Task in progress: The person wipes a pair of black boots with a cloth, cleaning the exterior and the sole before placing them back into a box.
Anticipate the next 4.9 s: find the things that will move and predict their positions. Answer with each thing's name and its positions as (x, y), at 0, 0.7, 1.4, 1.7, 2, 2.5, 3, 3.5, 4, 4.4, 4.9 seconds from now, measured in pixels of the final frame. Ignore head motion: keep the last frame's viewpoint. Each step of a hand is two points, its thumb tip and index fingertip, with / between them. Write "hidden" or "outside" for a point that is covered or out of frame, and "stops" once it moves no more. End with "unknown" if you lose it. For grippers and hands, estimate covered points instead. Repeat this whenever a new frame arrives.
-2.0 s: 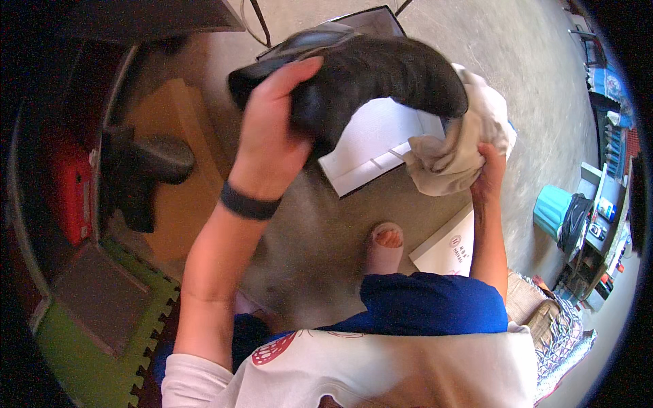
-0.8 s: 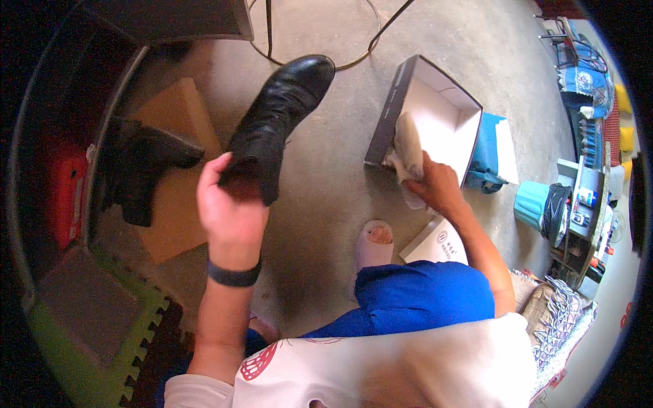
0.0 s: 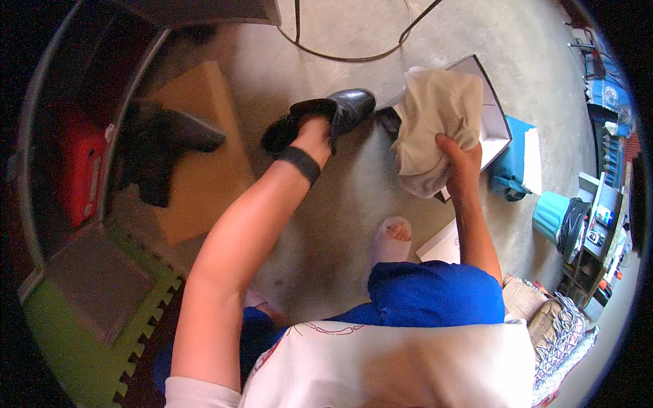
black leather ankle boot: (329, 112) (306, 161) (315, 157) (311, 148) (300, 141) (298, 146) (302, 171) (312, 154) (324, 134) (319, 132) (324, 141)
off-white wiping cloth: (437, 128) (299, 106) (323, 91) (346, 72) (408, 73) (373, 100) (301, 100) (381, 119) (391, 87) (379, 125) (407, 111)
left hand: (327, 100)/(340, 94) (334, 137)/(327, 116) (334, 159)/(328, 134) (321, 155)/(311, 129) (302, 149)/(290, 124) (322, 162)/(313, 137) (310, 163)/(329, 142) (318, 144)/(337, 127) (308, 139)/(327, 119) (280, 127)/(293, 120) (352, 79)/(329, 71)
right hand: (441, 139)/(446, 126) (339, 161)/(314, 107) (354, 113)/(330, 92) (371, 92)/(361, 61) (439, 57)/(428, 46) (393, 68)/(393, 55) (328, 146)/(317, 117) (397, 89)/(387, 70) (414, 76)/(414, 53) (389, 106)/(397, 84) (431, 110)/(430, 86)

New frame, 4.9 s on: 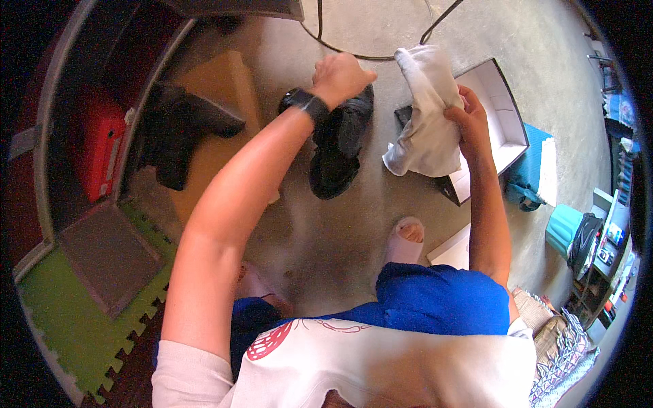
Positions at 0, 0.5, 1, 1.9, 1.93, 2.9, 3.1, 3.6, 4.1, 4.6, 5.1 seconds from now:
black leather ankle boot: (342, 138) (352, 151) (382, 172) (349, 178) (349, 178) (340, 185) (335, 190) (334, 184) (330, 185) (330, 184) (322, 178)
off-white wiping cloth: (425, 112) (437, 107) (396, 102) (402, 112) (400, 107) (374, 103) (370, 107) (402, 122) (388, 110) (390, 129) (383, 134)
left hand: (372, 77)/(350, 69) (371, 98)/(343, 89) (390, 124)/(361, 89) (364, 149)/(367, 121) (366, 149)/(365, 120) (368, 131)/(359, 118) (372, 135)/(365, 117) (360, 123)/(351, 116) (361, 131)/(346, 118) (352, 140)/(337, 114) (341, 132)/(324, 108)
right hand: (449, 112)/(450, 89) (452, 98)/(448, 81) (407, 106)/(405, 70) (402, 118)/(405, 88) (399, 116)/(402, 88) (367, 116)/(372, 88) (372, 122)/(368, 93) (400, 119)/(403, 105) (396, 117)/(395, 83) (398, 132)/(385, 108) (394, 155)/(381, 142)

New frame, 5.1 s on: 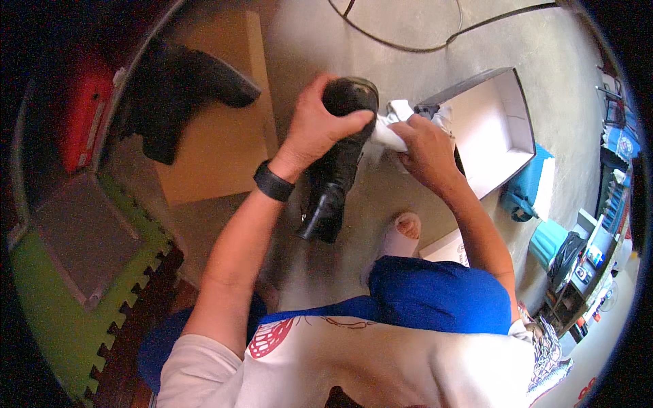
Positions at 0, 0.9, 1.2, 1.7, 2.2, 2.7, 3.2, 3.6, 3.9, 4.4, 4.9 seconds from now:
black leather ankle boot: (337, 163) (349, 174) (350, 184) (350, 178) (365, 193) (373, 198) (375, 199) (376, 195) (348, 160) (325, 172) (337, 188)
off-white wiping cloth: (400, 124) (445, 126) (445, 126) (445, 126) (445, 126) (445, 126) (445, 126) (445, 126) (402, 138) (415, 125) (397, 123)
left hand: (366, 115)/(348, 86) (384, 127)/(364, 96) (390, 131)/(372, 100) (387, 131)/(369, 99) (399, 136)/(374, 105) (403, 133)/(378, 109) (403, 135)/(377, 111) (396, 132)/(370, 105) (369, 104)/(346, 80) (355, 113)/(349, 96) (376, 151)/(366, 116)
right hand: (407, 148)/(396, 132) (397, 108)/(375, 93) (398, 111)/(377, 95) (405, 119)/(380, 97) (408, 119)/(390, 99) (404, 124)/(392, 97) (410, 117)/(390, 99) (406, 113)/(382, 94) (392, 131)/(390, 99) (414, 109)/(423, 84) (395, 97)/(385, 96)

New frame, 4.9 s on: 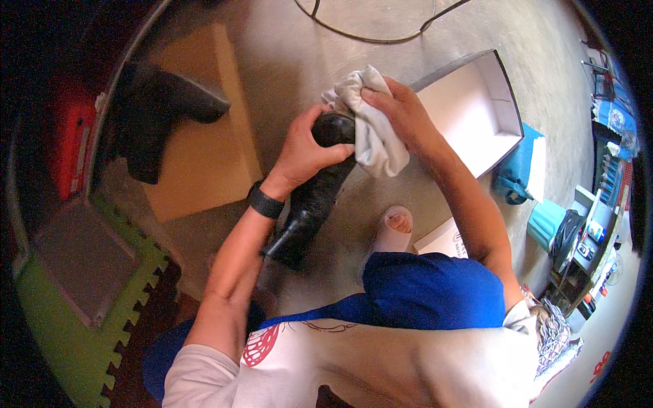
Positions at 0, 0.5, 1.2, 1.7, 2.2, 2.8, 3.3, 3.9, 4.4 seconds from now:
black leather ankle boot: (318, 192) (325, 195) (316, 169) (335, 95) (346, 57) (340, 66) (357, 85) (330, 56) (349, 118)
off-white wiping cloth: (369, 120) (361, 121) (374, 131) (396, 180) (384, 163) (374, 170) (410, 119) (411, 91) (449, 81)
left hand: (352, 151)/(339, 117) (335, 125)/(331, 109) (290, 68)/(314, 73) (263, 62)/(269, 63) (310, 84)/(288, 58) (366, 47)/(353, 20) (353, 89)/(344, 85) (276, 68)/(295, 57) (307, 102)/(318, 103)
right hand: (365, 94)/(356, 94) (368, 141)/(354, 110) (371, 154)/(368, 126) (384, 158)/(386, 127) (376, 140)/(385, 113) (364, 153)/(361, 139) (442, 102)/(419, 89) (413, 75)/(417, 62) (456, 65)/(443, 52)

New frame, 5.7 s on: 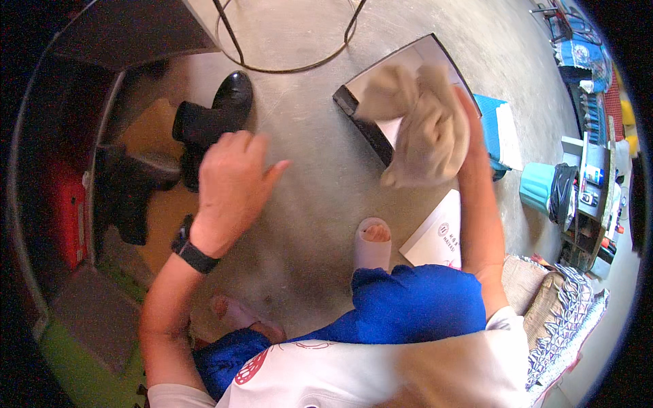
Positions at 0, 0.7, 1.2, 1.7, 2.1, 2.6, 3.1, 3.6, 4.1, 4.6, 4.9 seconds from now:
off-white wiping cloth: (420, 124) (424, 87) (413, 86) (421, 101) (418, 118) (553, 109) (525, 118) (486, 102) (362, 102) (430, 126) (518, 96)
dark shoe box with white interior: (398, 107) (412, 107) (402, 122) (394, 125) (391, 126) (424, 126) (369, 139) (354, 132) (363, 149) (358, 153) (370, 156)
left hand: (279, 164)/(266, 139) (348, 117)/(353, 104) (332, 134)/(337, 120) (324, 135)/(322, 121) (371, 189)/(370, 189) (338, 102)/(353, 115) (297, 141)/(309, 144) (273, 138)/(298, 141) (294, 144)/(316, 149) (278, 89)/(297, 91) (343, 148)/(322, 152)
right hand: (448, 89)/(429, 87) (415, 72)/(422, 70) (403, 87)/(402, 77) (419, 115)/(410, 96) (420, 119)/(423, 101) (532, 99)/(536, 88) (527, 107)/(527, 97) (511, 93)/(490, 81) (375, 108)/(366, 85) (443, 124)/(439, 115) (546, 102)/(533, 73)

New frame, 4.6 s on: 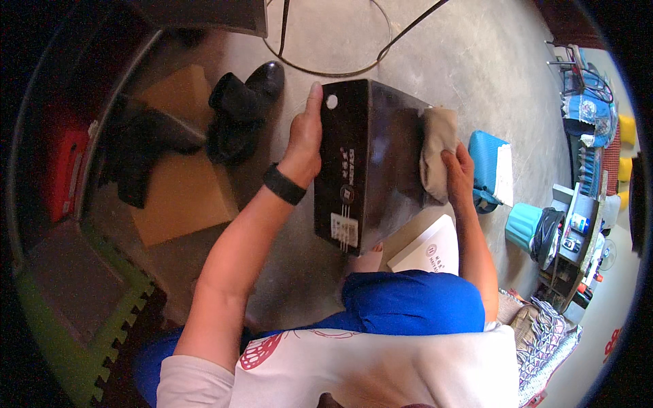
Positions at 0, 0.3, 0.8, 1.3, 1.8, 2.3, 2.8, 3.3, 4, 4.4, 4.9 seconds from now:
off-white wiping cloth: (438, 153) (523, 140) (471, 112) (488, 123) (418, 176) (472, 113) (461, 140) (428, 81) (493, 139) (408, 139) (452, 230)
dark shoe box with white interior: (375, 163) (399, 166) (401, 179) (397, 183) (337, 233) (370, 179) (369, 156) (379, 172) (384, 170) (377, 160) (363, 137)
left hand: (318, 88)/(330, 95) (384, 152)/(356, 153) (384, 169)/(349, 161) (337, 163)/(332, 158) (401, 218)/(389, 210) (424, 254)/(448, 227) (409, 252)/(407, 187) (348, 272)/(367, 213) (334, 260)/(344, 246) (334, 230)/(342, 225) (318, 184)/(313, 185)
right hand: (451, 153)/(448, 144) (546, 148)/(540, 122) (477, 106)/(471, 92) (500, 112)/(496, 106) (427, 167)/(414, 161) (487, 113)/(480, 96) (486, 144)/(474, 126) (428, 65)/(423, 52) (491, 145)/(499, 132) (390, 149)/(392, 136) (462, 240)/(451, 225)

